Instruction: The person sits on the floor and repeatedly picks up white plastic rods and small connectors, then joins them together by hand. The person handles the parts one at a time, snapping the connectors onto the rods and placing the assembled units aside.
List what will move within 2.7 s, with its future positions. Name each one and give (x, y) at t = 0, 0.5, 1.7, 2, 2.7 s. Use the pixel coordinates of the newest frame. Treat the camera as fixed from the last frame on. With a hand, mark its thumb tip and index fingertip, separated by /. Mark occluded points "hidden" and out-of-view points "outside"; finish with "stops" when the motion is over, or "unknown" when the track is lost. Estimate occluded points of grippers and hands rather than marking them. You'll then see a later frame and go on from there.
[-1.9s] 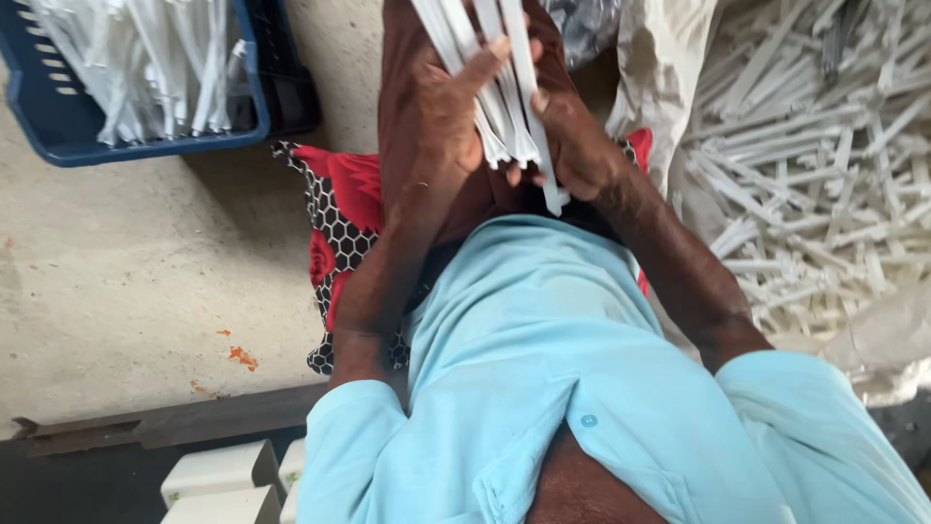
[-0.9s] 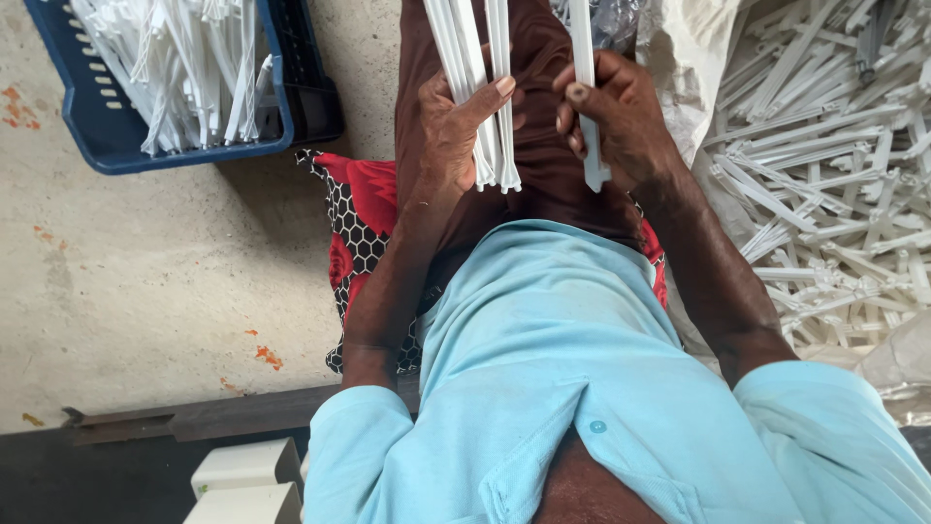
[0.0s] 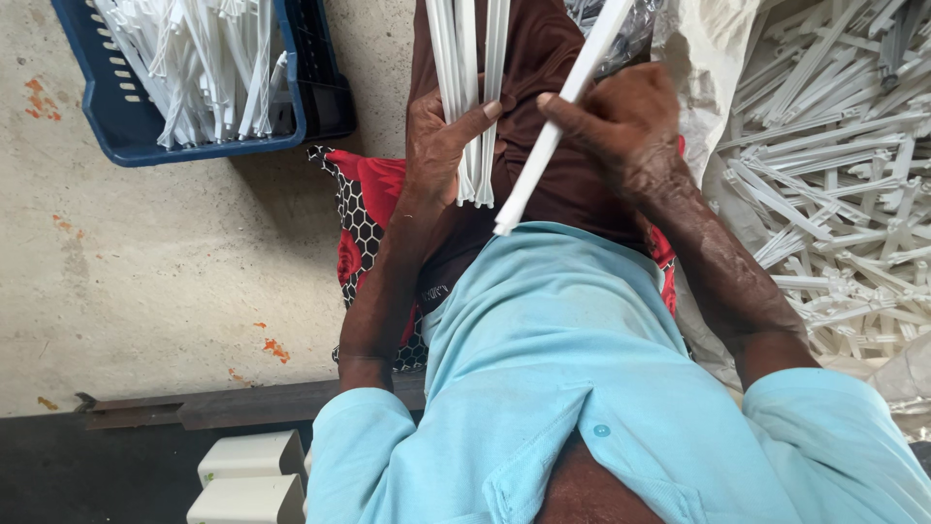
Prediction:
bundle of white plastic rods: (468, 82) (483, 103) (567, 132) (565, 142) (493, 122)
white plastic rod: (570, 96) (539, 116) hidden hidden hidden
left hand: (492, 110)/(493, 89) (498, 115)/(506, 113) (570, 202)/(577, 144) (572, 222)/(571, 153) (487, 144)/(491, 115)
right hand: (558, 121)/(539, 106) (533, 172)/(516, 141) (609, 62)/(624, 48) (660, 50)/(669, 50) (502, 232)/(494, 209)

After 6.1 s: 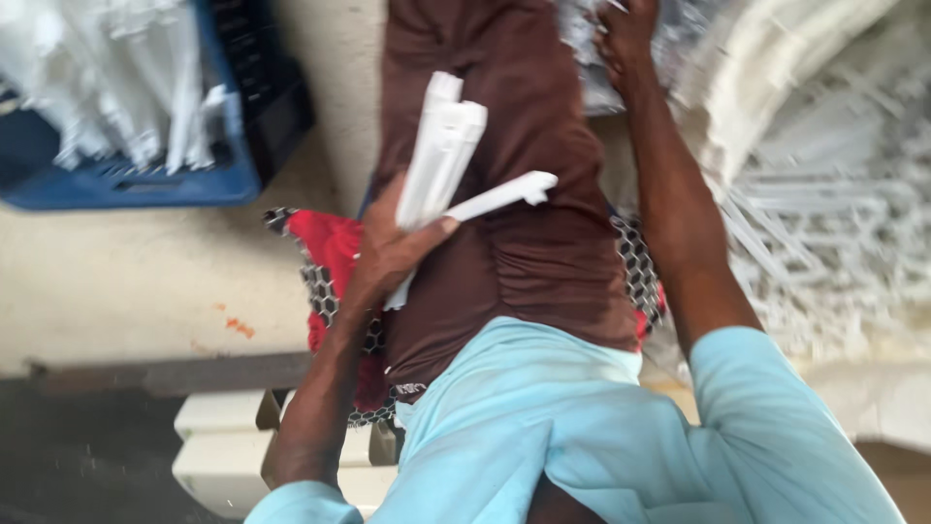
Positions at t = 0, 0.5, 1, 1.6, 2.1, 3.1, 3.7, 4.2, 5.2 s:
bundle of white plastic rods: (431, 175) (417, 171) (414, 164) (432, 215) (451, 209) (465, 208) stops
white plastic rod with forked end: (468, 211) (452, 203) (447, 196) (459, 257) (477, 241) (493, 232) stops
handful of small grey connectors: hidden hidden (673, 76) (652, 196) (615, 236) hidden hidden (623, 211) hidden
small plastic connector pin: hidden hidden hidden (663, 158) (621, 204) (612, 215) (588, 224) (583, 209) (581, 210)
left hand: (451, 221)/(436, 181) (439, 214)/(427, 184) (438, 208)/(426, 177) (450, 269)/(427, 228) (466, 243)/(454, 211) (482, 232)/(461, 207) (483, 238)/(473, 186) (481, 238)/(466, 182) (476, 238)/(458, 199)

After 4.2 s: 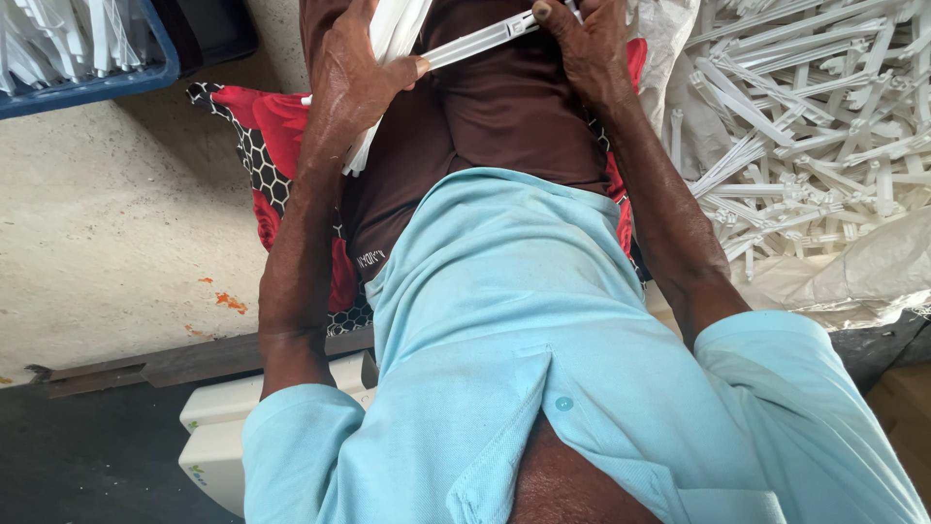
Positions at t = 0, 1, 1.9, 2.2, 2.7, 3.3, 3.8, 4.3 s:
left hand: (421, 69)/(392, 2) (416, 69)/(392, 35) (422, 68)/(385, 12) (425, 66)/(388, 10) (420, 72)/(384, 19) (421, 74)/(382, 26) (422, 75)/(385, 36) (425, 71)/(384, 40)
right hand: (540, 5)/(553, 21) (540, 21)/(555, 47) (540, 16)/(550, 42) (548, 25)/(554, 40) (548, 23)/(562, 42) (553, 36)/(554, 35) (551, 32)/(558, 38) (548, 29)/(556, 40)

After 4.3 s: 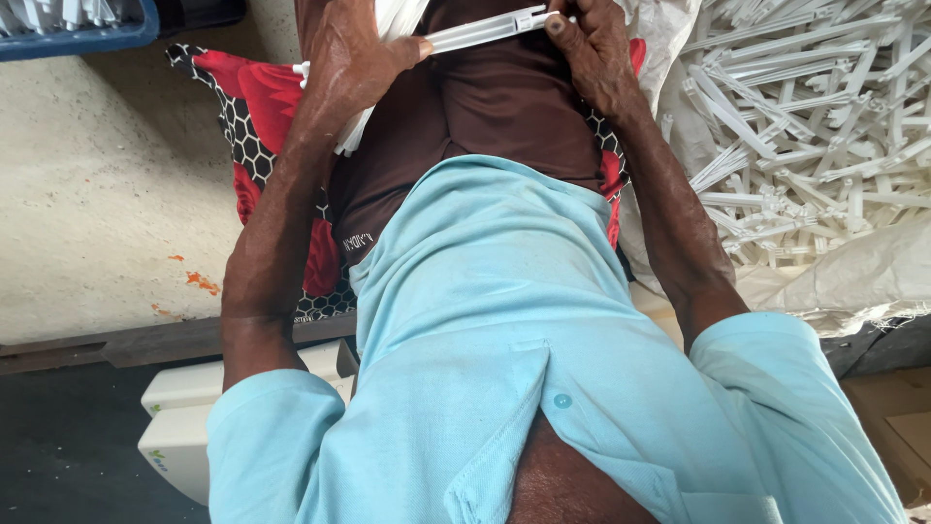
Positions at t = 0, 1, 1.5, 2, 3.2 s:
bundle of white plastic rods: (394, 22) (397, 28) (399, 31) (400, 31) (369, 131)
left hand: (421, 51)/(380, 13) (425, 56)/(384, 31) (426, 54)/(387, 43) (428, 53)/(394, 36) (438, 46)/(417, 44)
right hand: (552, 16)/(558, 29) (552, 21)/(558, 27) (561, 23)/(560, 26) (564, 21)/(562, 14) (563, 11)/(565, 3)

